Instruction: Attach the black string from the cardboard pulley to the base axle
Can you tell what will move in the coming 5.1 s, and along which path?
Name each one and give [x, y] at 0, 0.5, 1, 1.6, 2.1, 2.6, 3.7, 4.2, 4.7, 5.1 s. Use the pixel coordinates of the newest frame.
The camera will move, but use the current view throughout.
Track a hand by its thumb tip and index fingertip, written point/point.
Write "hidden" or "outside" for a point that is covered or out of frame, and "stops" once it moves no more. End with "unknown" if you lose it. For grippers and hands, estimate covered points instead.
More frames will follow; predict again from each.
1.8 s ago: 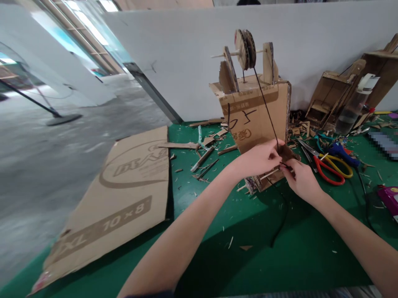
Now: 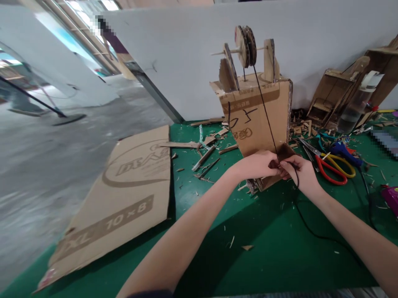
black string: [279, 163] [281, 163] [281, 163] [286, 160] [285, 159] [285, 161] [286, 162] [286, 164] [285, 161] [283, 159]
right hand: [281, 162]/[281, 166] [288, 159]/[288, 162] [285, 161]/[284, 163] [289, 162]/[287, 163] [287, 161]/[291, 168] [286, 166]/[282, 166] [286, 167]/[286, 168] [284, 165]/[288, 168] [292, 164]/[286, 161] [288, 166]/[286, 166]

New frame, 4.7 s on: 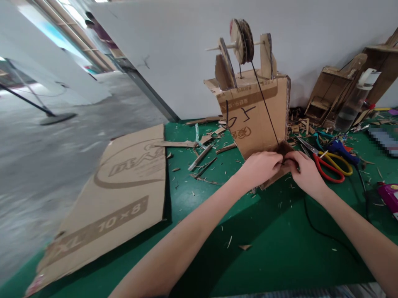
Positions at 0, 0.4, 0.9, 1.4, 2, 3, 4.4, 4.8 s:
black string: [283, 160] [282, 157] [282, 159] [282, 159] [281, 161] [280, 156] stops
right hand: [290, 163]/[285, 160] [286, 165]/[284, 165] [287, 163]/[282, 164] [284, 165]/[282, 167] [284, 166]/[283, 168] stops

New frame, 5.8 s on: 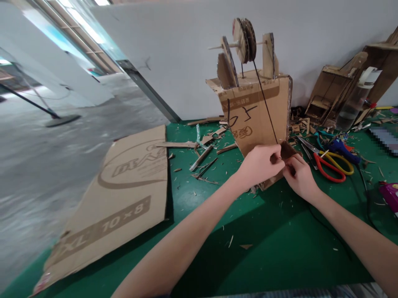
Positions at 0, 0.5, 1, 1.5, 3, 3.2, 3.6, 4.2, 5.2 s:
black string: [280, 154] [277, 150] [279, 157] [279, 160] [278, 165] [280, 169] [279, 163] [278, 160] [280, 169]
left hand: [278, 163]/[277, 165] [287, 169]/[287, 172] [277, 150]/[278, 153] [271, 155]/[273, 152] [269, 192]/[226, 201] [338, 265]/[316, 264] [354, 274]/[332, 259] [342, 288]/[319, 272] [342, 229]/[328, 218]
right hand: [285, 167]/[284, 170] [284, 168]/[284, 170] [284, 168]/[284, 170] [284, 168]/[284, 170] [282, 170]/[282, 172] [282, 171]/[281, 172] [280, 166]/[278, 169] [280, 160]/[276, 164] [285, 179]/[281, 181]

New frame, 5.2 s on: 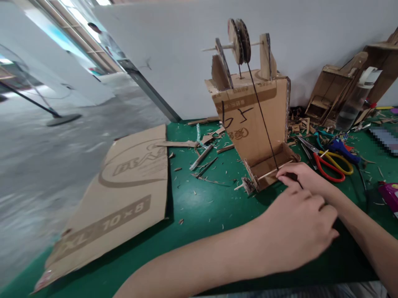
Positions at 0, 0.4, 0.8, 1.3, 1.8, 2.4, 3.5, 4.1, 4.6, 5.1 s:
black string: [278, 170] [276, 167] [277, 166] [276, 163] [276, 163] [277, 164] [278, 164] [277, 164] [275, 159] [274, 158]
left hand: [338, 230]/[324, 220] [268, 162]/[267, 166] [277, 168]/[279, 168] [276, 165]/[281, 164] [274, 166]/[280, 165] [277, 167]/[278, 168] [275, 167]/[279, 166] [274, 164]/[279, 161] [275, 159]/[278, 149] [273, 157]/[276, 148]
right hand: [283, 179]/[279, 181] [287, 170]/[286, 170] [284, 168]/[280, 166] [281, 166]/[282, 160] [279, 168]/[280, 164] [284, 169]/[282, 165] [285, 161]/[282, 161] [281, 169]/[281, 165] [279, 167]/[276, 166] [278, 168]/[273, 164]

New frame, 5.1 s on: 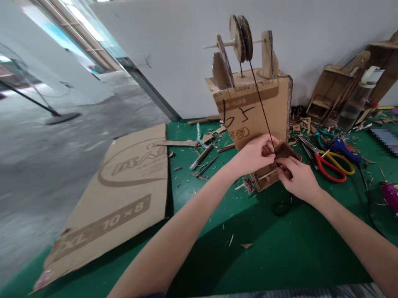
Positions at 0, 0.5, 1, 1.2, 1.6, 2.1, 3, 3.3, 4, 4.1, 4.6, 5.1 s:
black string: [275, 157] [277, 158] [278, 161] [280, 166] [279, 165] [277, 167] [276, 162] [277, 162] stops
left hand: [275, 157]/[278, 148] [276, 160]/[280, 149] [277, 170]/[284, 161] [277, 170]/[284, 160] [280, 168]/[284, 158] [276, 168]/[283, 156] [275, 167]/[281, 153] [276, 167]/[282, 155] [275, 169]/[284, 170] [276, 170]/[285, 170] [277, 168]/[282, 167] [276, 165]/[281, 169]
right hand: [279, 168]/[274, 164] [278, 167]/[277, 167] [280, 161]/[287, 164] [285, 156]/[290, 158] [357, 102]/[364, 77] [318, 147]/[324, 138] [282, 169]/[280, 171] [283, 169]/[282, 169] [284, 171]/[280, 171] [284, 170]/[281, 171] [281, 169]/[280, 168] [283, 167]/[281, 170]

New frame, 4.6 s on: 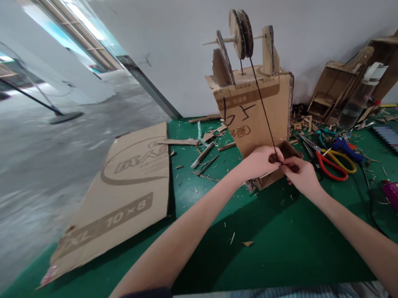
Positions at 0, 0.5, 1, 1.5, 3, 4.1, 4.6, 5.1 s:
right hand: [282, 168]/[281, 167] [284, 166]/[282, 169] [282, 167]/[279, 168] [283, 168]/[282, 168] [286, 167]/[285, 168] [285, 166]/[281, 162] [284, 175]/[285, 177] [289, 161]/[293, 170]

